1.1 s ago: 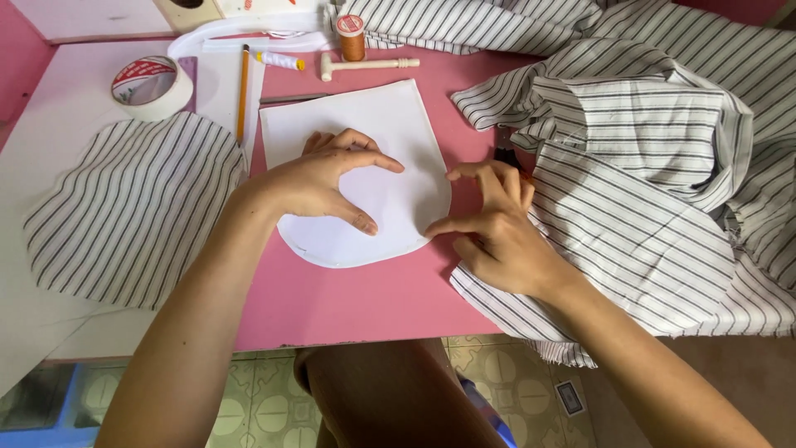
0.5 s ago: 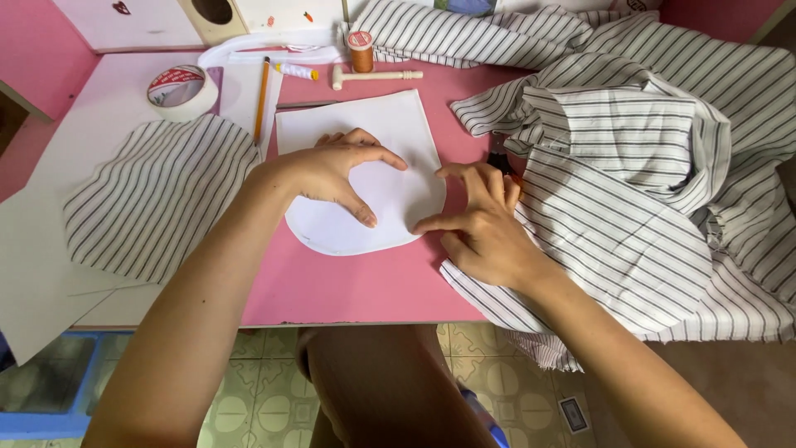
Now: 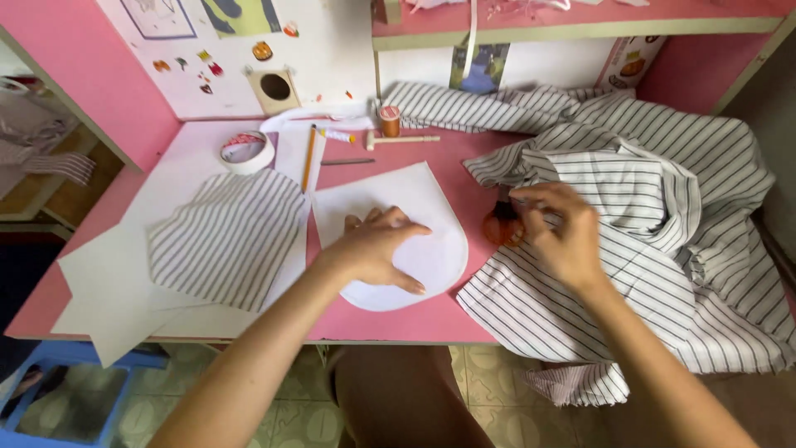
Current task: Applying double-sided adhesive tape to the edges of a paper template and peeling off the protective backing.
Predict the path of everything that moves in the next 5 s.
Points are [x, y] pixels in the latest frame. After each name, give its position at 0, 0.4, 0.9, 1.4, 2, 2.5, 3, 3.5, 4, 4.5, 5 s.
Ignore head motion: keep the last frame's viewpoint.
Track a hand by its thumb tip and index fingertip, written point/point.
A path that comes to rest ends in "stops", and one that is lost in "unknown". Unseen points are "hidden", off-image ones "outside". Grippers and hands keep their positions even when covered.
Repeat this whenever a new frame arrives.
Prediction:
white paper template: [389, 236] [390, 245] [391, 270] [398, 280] [403, 283] [385, 289] [400, 283] [361, 313] stops
rounded striped fabric piece: [228, 239] [228, 239] [228, 239] [346, 376] [364, 399] [295, 403] [83, 219] [199, 229] stops
rounded striped fabric piece: [609, 268] [581, 278] [603, 267] [595, 241] [605, 228] [518, 318] [520, 312] [594, 251] [404, 267] [475, 212] [473, 228]
left hand: [421, 297]/[429, 235] [417, 249]/[448, 205] [413, 265]/[414, 213] [382, 207]/[327, 193] [298, 382]/[304, 368] [188, 400]/[195, 389] outside [401, 206]/[404, 96] [394, 185]/[383, 173] [557, 326]/[591, 314] [599, 357]/[608, 331]
right hand: [531, 210]/[511, 189] [566, 244]/[561, 207] [678, 221]/[651, 185] [635, 123]/[633, 109] [584, 124]/[589, 106] [461, 284]/[424, 289] [490, 262]/[427, 277] [523, 196]/[464, 161] [557, 274]/[515, 249] [490, 136]/[494, 109] [499, 136]/[506, 118]

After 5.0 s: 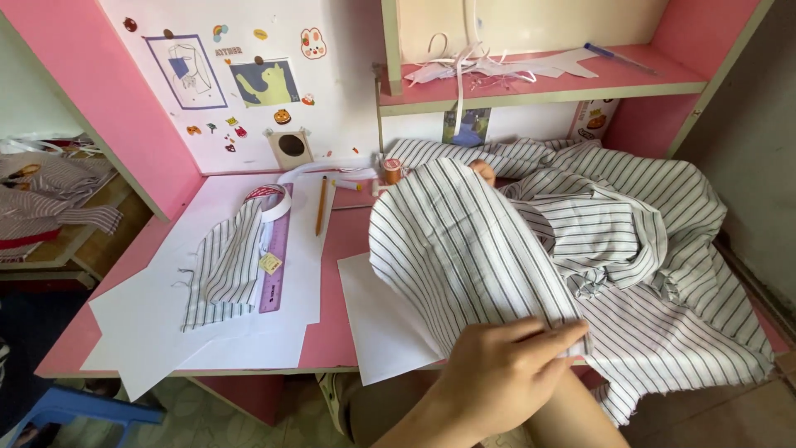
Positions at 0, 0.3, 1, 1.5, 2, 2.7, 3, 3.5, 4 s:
white paper template: [392, 317] [392, 317] [392, 317] [392, 317] [392, 317] [392, 317] [392, 317] [392, 317] [392, 299]
rounded striped fabric piece: [470, 255] [431, 303] [422, 246] [470, 265] [440, 389] [417, 329] [416, 315] [578, 319] [580, 273]
left hand: [578, 348]/[582, 326] [342, 267]/[361, 261] [350, 287]/[351, 314] [549, 374]/[567, 365] [406, 304]/[417, 309] [318, 296]/[327, 300] [326, 268]/[333, 271] [414, 312]/[416, 287] [382, 344]/[393, 280]
right hand: [485, 181]/[490, 166] [502, 171]/[503, 175] [503, 189]/[496, 187] [488, 197]/[495, 206] [565, 315]/[438, 319] [496, 307]/[489, 310] [478, 275]/[476, 278] [626, 246]/[618, 245] [599, 194]/[568, 190]

